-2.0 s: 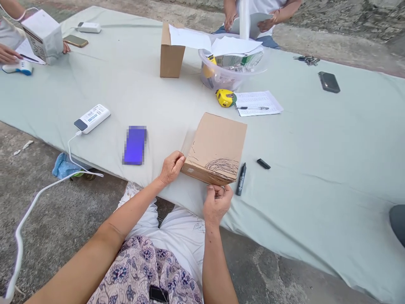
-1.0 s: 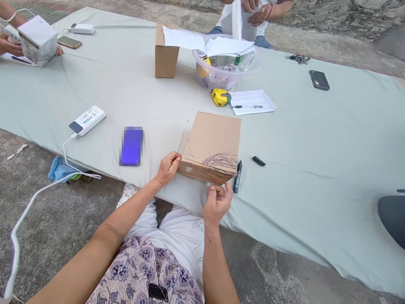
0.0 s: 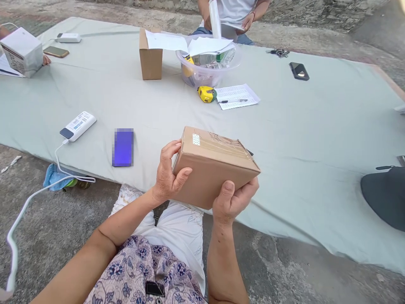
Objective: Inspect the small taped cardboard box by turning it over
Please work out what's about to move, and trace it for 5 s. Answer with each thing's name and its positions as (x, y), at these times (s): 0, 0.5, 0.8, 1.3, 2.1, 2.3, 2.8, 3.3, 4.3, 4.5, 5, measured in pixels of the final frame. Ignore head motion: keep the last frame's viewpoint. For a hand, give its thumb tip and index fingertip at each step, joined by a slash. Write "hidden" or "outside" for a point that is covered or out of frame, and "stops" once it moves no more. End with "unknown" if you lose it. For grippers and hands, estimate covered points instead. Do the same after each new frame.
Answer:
small taped cardboard box with black scribbles: (214, 168) (214, 167) (214, 164) (212, 164) (209, 164) (209, 165) (206, 160) (201, 146) (198, 147) stops
left hand: (190, 173)/(181, 144) (189, 170)/(182, 140) (189, 167)/(182, 138) (188, 167)/(180, 137) (182, 186)/(173, 156) (181, 191)/(173, 160) (182, 180)/(173, 153) (184, 174)/(174, 151) stops
right hand: (228, 181)/(246, 164) (228, 178)/(244, 160) (227, 176)/(243, 158) (225, 178)/(234, 161) (224, 177)/(235, 160) (225, 177)/(235, 160) (222, 174)/(227, 165) (200, 178)/(217, 167) (200, 175)/(214, 165) stops

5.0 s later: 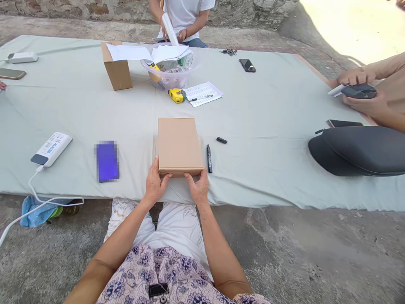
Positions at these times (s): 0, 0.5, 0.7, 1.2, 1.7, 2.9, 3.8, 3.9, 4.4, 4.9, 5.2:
left hand: (170, 173)/(157, 157) (170, 174)/(158, 156) (170, 174)/(158, 156) (170, 174)/(158, 157) (169, 174)/(158, 158) (170, 174)/(158, 158) (169, 174)/(158, 157) (169, 174)/(158, 157) (170, 174)/(157, 156) (178, 168)/(153, 146) (175, 166)/(155, 147)
right hand: (186, 173)/(197, 160) (186, 173)/(197, 161) (186, 173)/(197, 161) (186, 174)/(197, 162) (186, 174)/(198, 162) (186, 174)/(197, 162) (186, 174)/(197, 161) (186, 174)/(198, 161) (184, 172)/(208, 155) (182, 168)/(200, 152) (193, 169)/(199, 153)

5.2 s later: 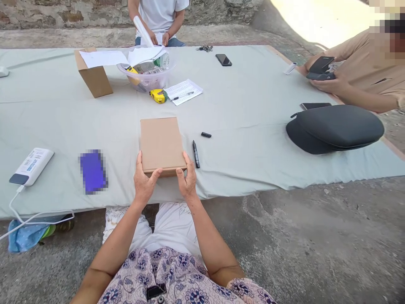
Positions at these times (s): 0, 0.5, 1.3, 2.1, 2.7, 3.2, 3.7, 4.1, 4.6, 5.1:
small taped cardboard box with black scribbles: (162, 146) (162, 146) (162, 147) (161, 148) (158, 143) (158, 125) (156, 126) (158, 126) (156, 125) (151, 135)
left hand: (161, 167)/(139, 151) (153, 170)/(139, 153) (150, 175)/(141, 157) (145, 175)/(143, 173) (145, 165)/(133, 155) (155, 138)/(136, 132) (142, 149)/(137, 146) (140, 155)/(139, 154) (137, 156)/(139, 152) (141, 161)/(136, 151)
right hand: (178, 168)/(183, 152) (183, 168)/(183, 153) (181, 172)/(181, 162) (178, 175)/(180, 176) (177, 163)/(187, 154) (170, 133)/(183, 133) (174, 141)/(176, 140) (173, 154)/(171, 150) (173, 154)/(174, 150) (174, 158)/(177, 149)

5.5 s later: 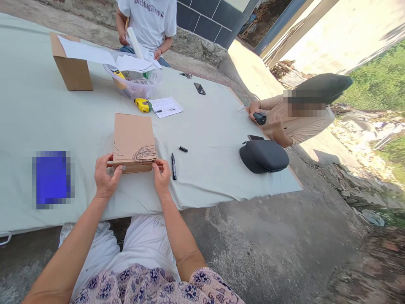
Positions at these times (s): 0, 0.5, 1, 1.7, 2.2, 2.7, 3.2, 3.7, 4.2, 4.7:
small taped cardboard box with black scribbles: (134, 143) (130, 140) (134, 142) (145, 143) (143, 144) (139, 142) (140, 138) (141, 138) (139, 138) (134, 136)
left hand: (120, 166)/(114, 154) (121, 167)/(110, 153) (134, 168)/(133, 157) (149, 172)/(145, 168) (142, 165)/(140, 160) (128, 170)/(128, 156) (126, 167)/(124, 156) (126, 167)/(124, 168) (129, 168)/(126, 170) (132, 171)/(126, 166)
right hand: (154, 164)/(154, 162) (149, 166)/(154, 161) (154, 165)/(156, 158) (155, 178)/(163, 166) (158, 163)/(159, 158) (155, 165)/(154, 157) (151, 166)/(149, 162) (152, 165)/(151, 162) (154, 165)/(153, 162) (148, 168)/(152, 161)

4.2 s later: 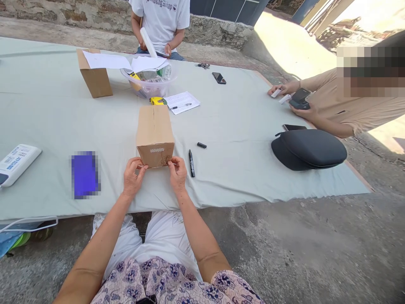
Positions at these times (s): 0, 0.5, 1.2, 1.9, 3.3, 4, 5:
small taped cardboard box with black scribbles: (154, 136) (150, 135) (154, 137) (154, 135) (159, 145) (153, 154) (150, 143)
left hand: (147, 166)/(143, 167) (149, 168)/(144, 164) (150, 168)/(141, 170) (143, 165)/(138, 165) (127, 162)/(129, 160) (145, 172)/(124, 161) (131, 166)/(122, 155)
right hand: (170, 162)/(170, 160) (164, 165)/(169, 158) (157, 167)/(168, 154) (172, 163)/(167, 160) (188, 163)/(187, 157) (165, 172)/(181, 165) (173, 162)/(176, 154)

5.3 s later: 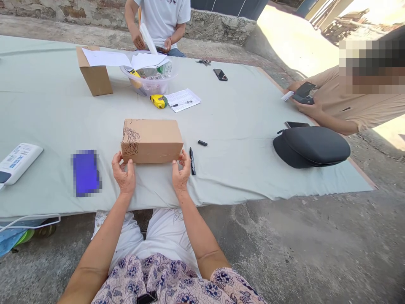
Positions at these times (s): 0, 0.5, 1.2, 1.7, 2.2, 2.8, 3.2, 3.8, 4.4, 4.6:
left hand: (130, 161)/(119, 153) (140, 166)/(121, 156) (148, 166)/(121, 155) (134, 162)/(118, 152) (124, 163)/(117, 154) (131, 163)/(121, 155) (132, 165)/(126, 158) (132, 163)/(127, 157) (148, 167)/(127, 156) (151, 166)/(128, 155)
right hand: (175, 161)/(181, 151) (170, 168)/(184, 157) (163, 164)/(178, 155) (177, 163)/(180, 156) (178, 164)/(182, 156) (176, 165)/(183, 154) (181, 165)/(188, 157) (175, 162)/(180, 152) (166, 166)/(182, 155) (161, 165)/(181, 153)

